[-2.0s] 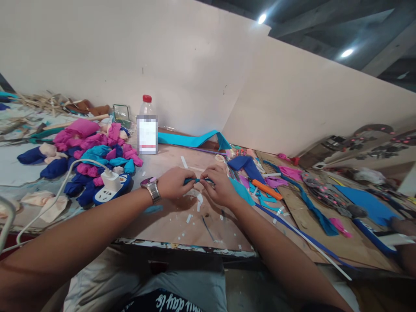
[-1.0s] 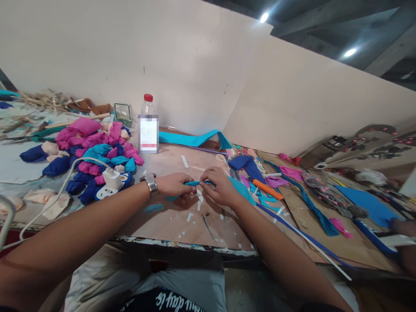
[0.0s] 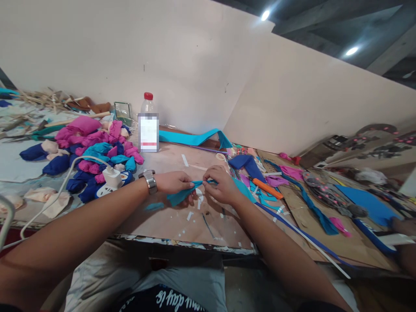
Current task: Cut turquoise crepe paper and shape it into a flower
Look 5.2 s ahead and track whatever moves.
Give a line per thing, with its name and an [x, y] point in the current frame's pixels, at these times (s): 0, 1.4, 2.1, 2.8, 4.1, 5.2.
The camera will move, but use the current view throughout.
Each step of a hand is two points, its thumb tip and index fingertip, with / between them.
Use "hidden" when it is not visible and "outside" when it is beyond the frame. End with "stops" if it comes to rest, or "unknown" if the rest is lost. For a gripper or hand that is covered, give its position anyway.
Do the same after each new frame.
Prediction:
left hand: [201, 187]/[194, 198] [205, 184]/[194, 192] [197, 183]/[194, 189] [198, 180]/[193, 184] stops

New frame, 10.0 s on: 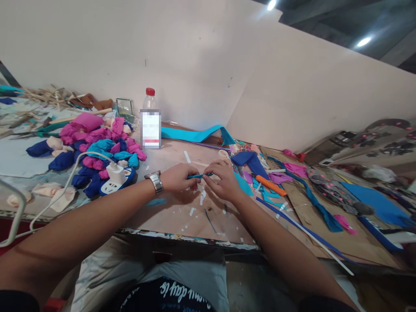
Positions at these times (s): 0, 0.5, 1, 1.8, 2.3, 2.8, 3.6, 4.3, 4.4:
partly twisted turquoise crepe paper strip: [201, 176] [200, 177] [203, 174] [212, 171] [208, 171] [207, 174] [204, 176] [199, 180] [198, 178]
left hand: [202, 182]/[196, 187] [208, 174]/[199, 186] [200, 174]/[199, 178] [201, 172]/[202, 172] [195, 141]/[185, 152] [191, 141]/[183, 151] [205, 181]/[196, 188] [202, 183]/[195, 193] [203, 183]/[195, 192]

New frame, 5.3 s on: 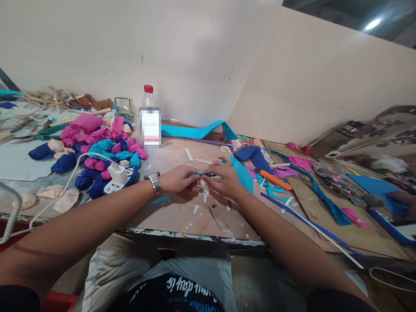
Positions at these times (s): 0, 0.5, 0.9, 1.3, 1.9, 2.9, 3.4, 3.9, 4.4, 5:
left hand: [202, 177]/[195, 187] [207, 180]/[199, 187] [207, 174]/[196, 183] [203, 174]/[197, 182] [205, 174]/[199, 181] [202, 175]/[195, 183] [203, 175]/[196, 183] [204, 175]/[199, 179] [206, 175]/[199, 182] [206, 175]/[198, 182]

